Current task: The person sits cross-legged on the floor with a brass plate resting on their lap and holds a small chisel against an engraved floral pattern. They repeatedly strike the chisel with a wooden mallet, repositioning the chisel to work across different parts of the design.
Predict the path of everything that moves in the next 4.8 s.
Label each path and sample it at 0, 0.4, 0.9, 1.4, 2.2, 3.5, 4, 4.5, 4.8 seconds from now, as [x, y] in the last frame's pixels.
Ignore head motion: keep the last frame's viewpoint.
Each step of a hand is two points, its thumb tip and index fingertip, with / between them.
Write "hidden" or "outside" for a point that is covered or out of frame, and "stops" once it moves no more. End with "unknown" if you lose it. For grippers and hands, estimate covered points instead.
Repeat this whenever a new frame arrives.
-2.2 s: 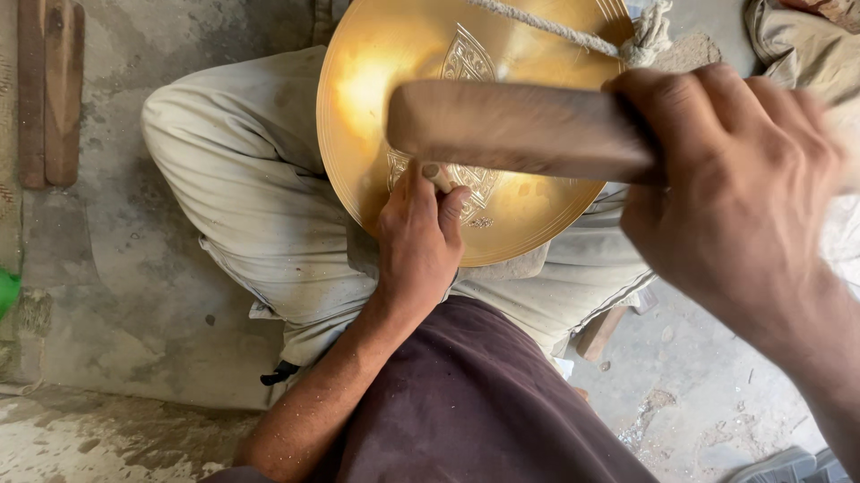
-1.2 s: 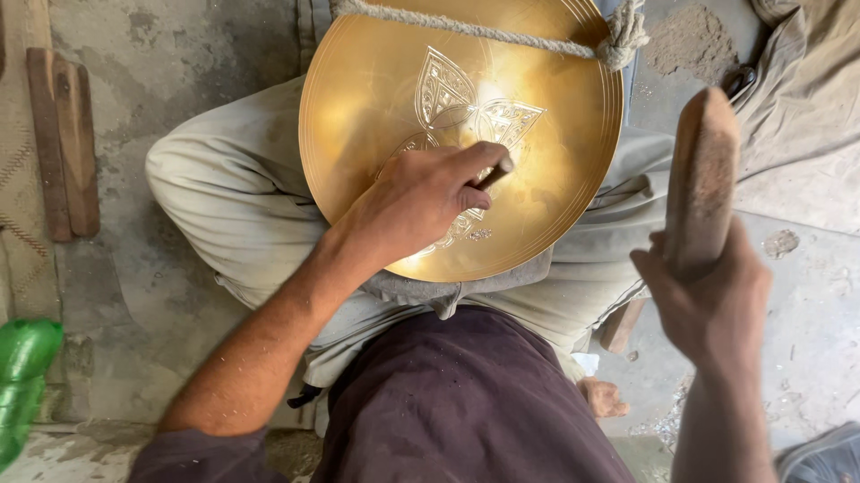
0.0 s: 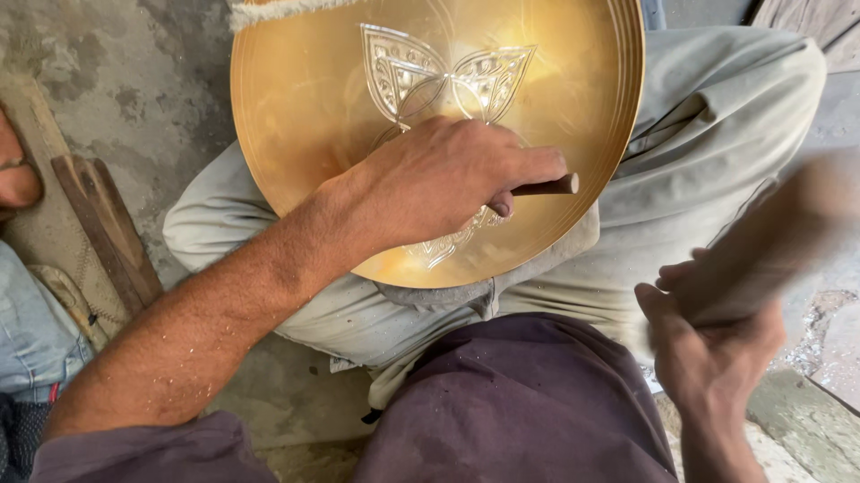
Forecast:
wooden mallet stick: [752, 262] [752, 179] [771, 171] [702, 234] [692, 173] [725, 232] [698, 197] [698, 183] [719, 220]
small chisel: [540, 186] [510, 158] [515, 163] [530, 189] [491, 159] [527, 168] [495, 161] [504, 167] [538, 167]
left hand: [497, 176]/[543, 173] [506, 191]/[508, 144] [505, 194]/[516, 147] [491, 189]/[537, 178] [495, 188]/[494, 144] [513, 193]/[529, 154] [505, 181]/[489, 152] [511, 189]/[510, 154] [526, 193]/[547, 149]
right hand: [643, 287]/[688, 255] [691, 223]/[755, 187] [674, 214]/[706, 181] [644, 255]/[684, 232] [703, 190]/[743, 147] [681, 255]/[740, 226] [722, 200]/[741, 161] [697, 203]/[729, 165] [662, 245]/[709, 209]

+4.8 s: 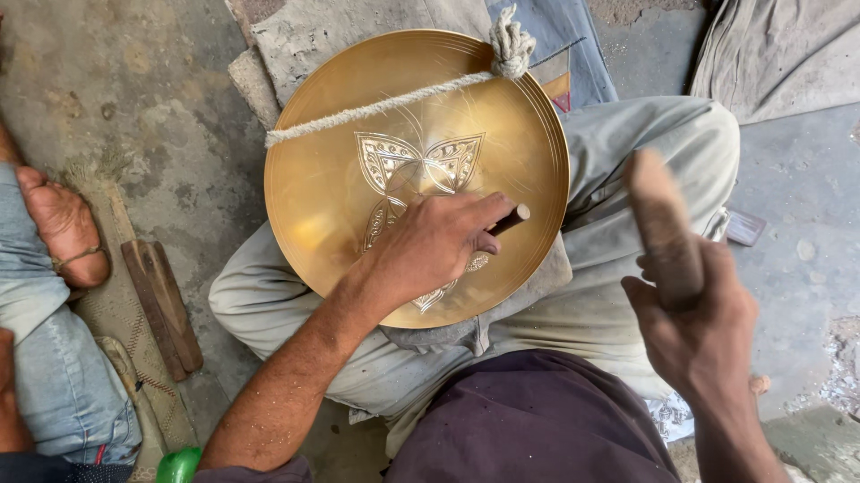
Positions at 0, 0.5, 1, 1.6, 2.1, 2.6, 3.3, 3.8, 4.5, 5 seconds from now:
wooden mallet stick: [675, 255] [634, 264] [629, 158] [641, 113] [629, 181] [745, 165] [721, 162] [548, 171] [620, 138] [575, 134]
small chisel: [505, 223] [515, 232] [436, 235] [453, 223] [470, 220] [384, 241] [424, 243] [433, 243] [439, 221] [442, 219]
left hand: [499, 244]/[510, 208] [500, 250]/[510, 224] [460, 245]/[436, 241] [469, 243]/[446, 226] [474, 241]/[464, 219] [411, 248]/[389, 237] [450, 245]/[428, 243] [456, 243]/[432, 239] [463, 234]/[438, 208] [463, 230]/[441, 213]
right hand: [630, 281]/[666, 246] [640, 267]/[655, 241] [612, 181]/[647, 138] [602, 176]/[638, 115] [626, 192]/[630, 155] [669, 234]/[717, 190] [658, 223]/[704, 180] [574, 139]/[554, 135] [676, 152]/[656, 99] [616, 126]/[592, 95]

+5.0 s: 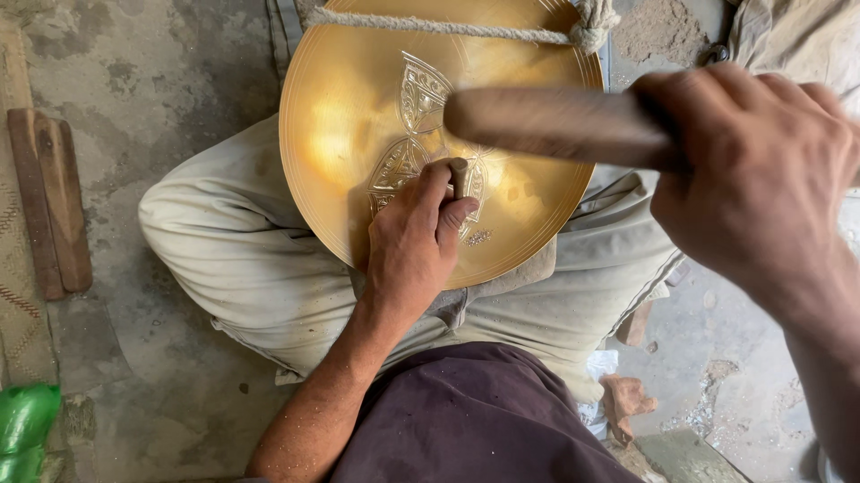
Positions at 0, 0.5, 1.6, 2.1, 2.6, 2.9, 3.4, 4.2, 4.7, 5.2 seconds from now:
wooden mallet stick: [625, 130] [633, 121] [637, 155] [659, 180] [694, 247] [651, 257] [604, 262] [625, 254] [682, 249] [651, 144]
small chisel: [458, 181] [456, 181] [450, 182] [451, 177] [518, 199] [522, 213] [524, 212] [510, 213] [419, 143] [417, 156]
left hand: [477, 198]/[458, 175] [475, 199]/[453, 182] [473, 198]/[448, 186] [470, 190]/[454, 168] [503, 223]/[518, 192] [499, 231]/[523, 203] [501, 229]/[518, 205] [485, 226]/[518, 202] [443, 162]/[422, 133] [440, 172]/[417, 161]
right hand: [663, 133]/[659, 95] [660, 126]/[662, 90] [660, 137]/[647, 104] [697, 186]/[684, 148] [629, 290]/[669, 259] [613, 287]/[645, 256] [599, 290]/[613, 264] [590, 289]/[614, 264] [637, 280]/[670, 264] [636, 179]/[675, 140]

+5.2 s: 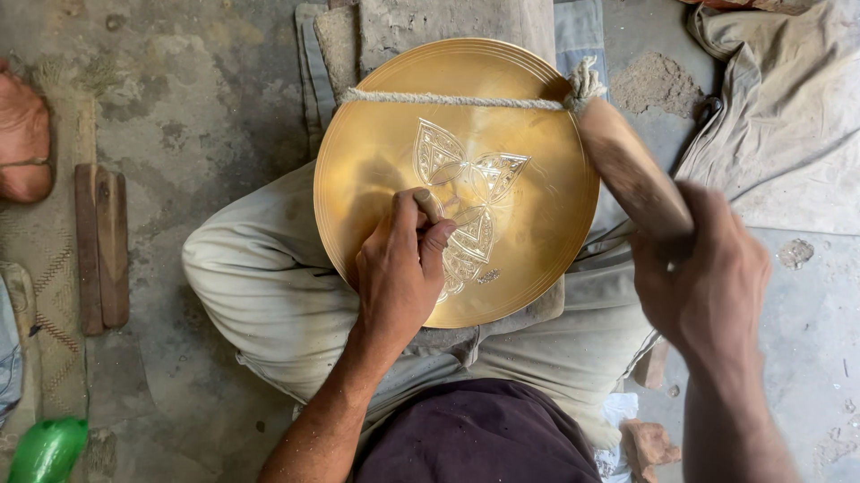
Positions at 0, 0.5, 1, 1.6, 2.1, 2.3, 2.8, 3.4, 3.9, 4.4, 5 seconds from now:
wooden mallet stick: [652, 195] [552, 170] [542, 207] [605, 193] [667, 263] [660, 254] [636, 193] [525, 149] [481, 158] [462, 167] [458, 145]
small chisel: [430, 208] [419, 226] [420, 258] [453, 216] [522, 229] [510, 222] [424, 194] [413, 214] [411, 224] stops
left hand: [452, 222]/[430, 213] [448, 234]/[426, 231] [443, 242]/[427, 248] [471, 234]/[459, 215] [489, 227]/[525, 211] [480, 229]/[507, 208] [443, 205]/[422, 190] [440, 217]/[419, 214] [438, 221]/[416, 221] stops
right hand: [640, 227]/[675, 191] [591, 169]/[579, 143] [570, 186]/[562, 147] [659, 191]/[639, 166] [632, 296]/[655, 269] [643, 272]/[652, 251] [674, 214]/[671, 183] [577, 137]/[555, 119] [605, 171]/[547, 123] [556, 160]/[522, 148] [560, 168]/[506, 110]

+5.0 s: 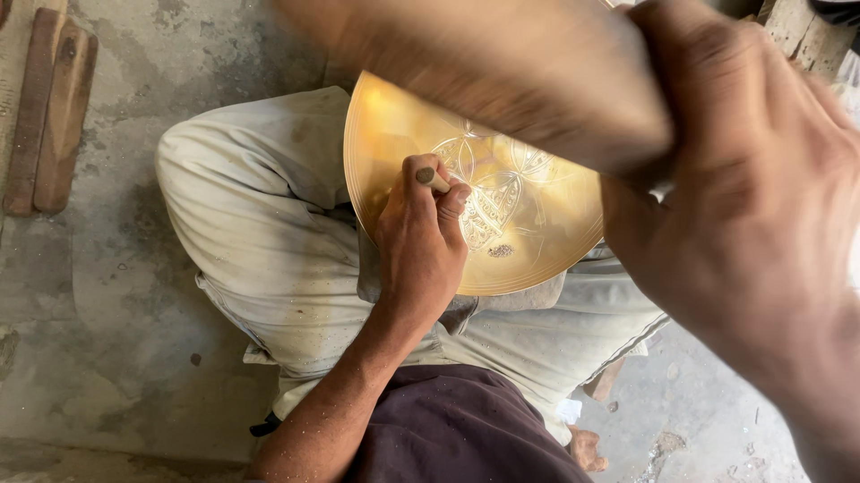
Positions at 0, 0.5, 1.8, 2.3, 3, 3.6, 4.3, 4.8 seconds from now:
engraved brass plate: [489, 154] [489, 154] [489, 154] [489, 154] [489, 154] [489, 154] [500, 153] [507, 153]
wooden mallet stick: [551, 87] [523, 129] [642, 102] [681, 111] [668, 296] [628, 340] [566, 335] [566, 335]
small chisel: [437, 182] hidden [464, 163] [468, 172] [540, 222] [398, 56] [353, 61] [356, 238]
left hand: [465, 186]/[446, 180] [466, 190]/[444, 205] [476, 191]/[464, 171] [479, 198]/[467, 174] [510, 217]/[541, 210] [418, 97]/[398, 76] [388, 31]/[372, 42] [380, 223]/[371, 234]
right hand: [648, 142]/[630, 56] [640, 138]/[622, 102] [666, 148]/[654, 99] [655, 155]/[683, 100] [606, 310]/[648, 297] [582, 345]/[623, 339] [566, 250]/[568, 241] [670, 79]/[666, 70]

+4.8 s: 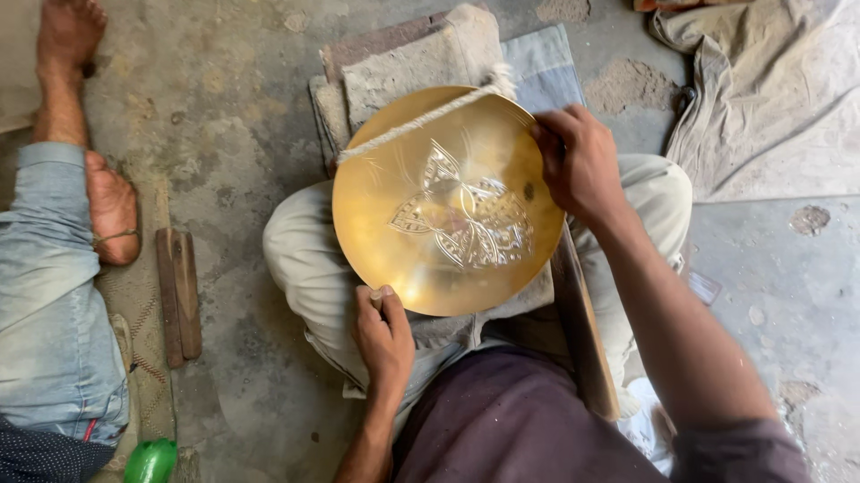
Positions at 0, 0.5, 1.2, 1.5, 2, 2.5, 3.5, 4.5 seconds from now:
small chisel: [378, 301] [327, 183] [369, 299] [315, 212] [387, 312] [389, 256] [395, 117] [351, 278]
knotted white rope: [427, 117] [427, 117] [427, 117] [427, 117] [427, 117] [427, 117] [433, 98] [415, 97]
left hand: [390, 283]/[389, 293] [345, 173]/[335, 180] [382, 284]/[376, 302] [328, 201]/[327, 212] [400, 302]/[397, 313] [364, 138]/[348, 113] [389, 119]/[385, 104] [378, 276]/[362, 275]
right hand: [523, 111]/[522, 105] [521, 259]/[534, 260] [545, 150]/[551, 138] [528, 250]/[546, 242] [517, 132]/[528, 126] [455, 71]/[451, 55] [434, 12]/[464, 61] [601, 279]/[615, 265]

